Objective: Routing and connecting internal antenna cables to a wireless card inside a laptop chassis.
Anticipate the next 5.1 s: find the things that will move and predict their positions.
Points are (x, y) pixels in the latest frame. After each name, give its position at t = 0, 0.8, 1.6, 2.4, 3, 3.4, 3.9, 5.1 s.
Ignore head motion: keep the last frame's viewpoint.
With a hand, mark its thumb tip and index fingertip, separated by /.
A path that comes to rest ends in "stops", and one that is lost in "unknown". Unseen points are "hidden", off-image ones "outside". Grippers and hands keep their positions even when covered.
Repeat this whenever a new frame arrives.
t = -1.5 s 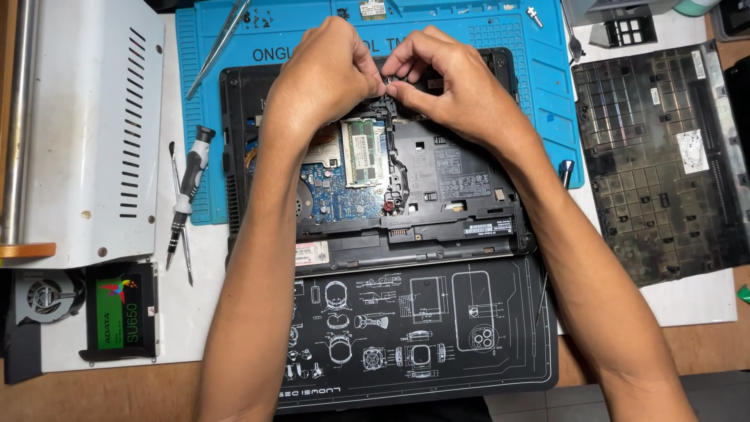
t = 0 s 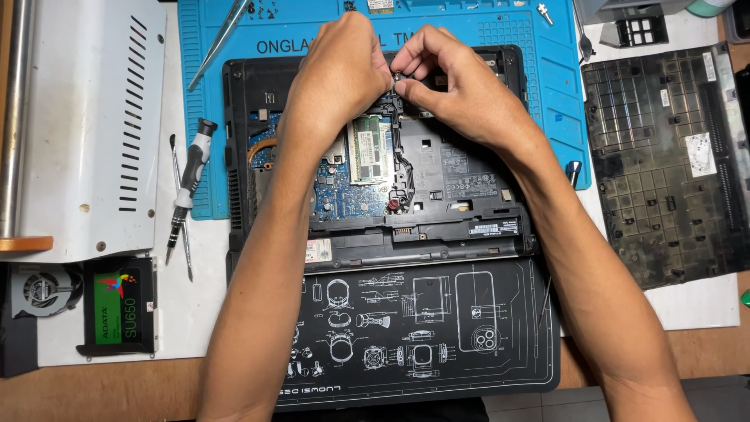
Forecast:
thin black antenna cables: (395, 82) (395, 83) (395, 81) (395, 81) (394, 77) (390, 78) (385, 82) (382, 92)
left hand: (364, 73)/(376, 85) (366, 55)/(363, 76) (360, 67)/(360, 80) (365, 81)/(384, 96) (399, 54)/(372, 68) (353, 93)/(371, 105) (365, 98)/(366, 99) (371, 103)/(355, 91)
right hand: (396, 85)/(395, 70) (398, 86)/(393, 70) (403, 94)/(400, 73) (399, 87)/(403, 67) (402, 84)/(405, 68) (403, 80)/(402, 70) (388, 89)/(395, 72) (390, 98)/(382, 88)

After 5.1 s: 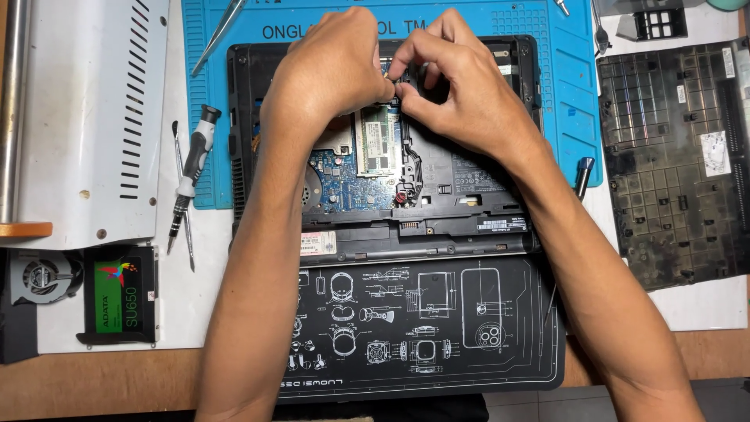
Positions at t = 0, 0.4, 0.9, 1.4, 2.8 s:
left hand: (380, 93)/(365, 80) (361, 90)/(359, 91) (354, 78)/(352, 88) (369, 72)/(361, 78) (364, 64)/(376, 73)
right hand: (401, 88)/(394, 77) (402, 92)/(395, 81) (389, 90)/(386, 72) (395, 84)/(393, 84) (411, 71)/(410, 71)

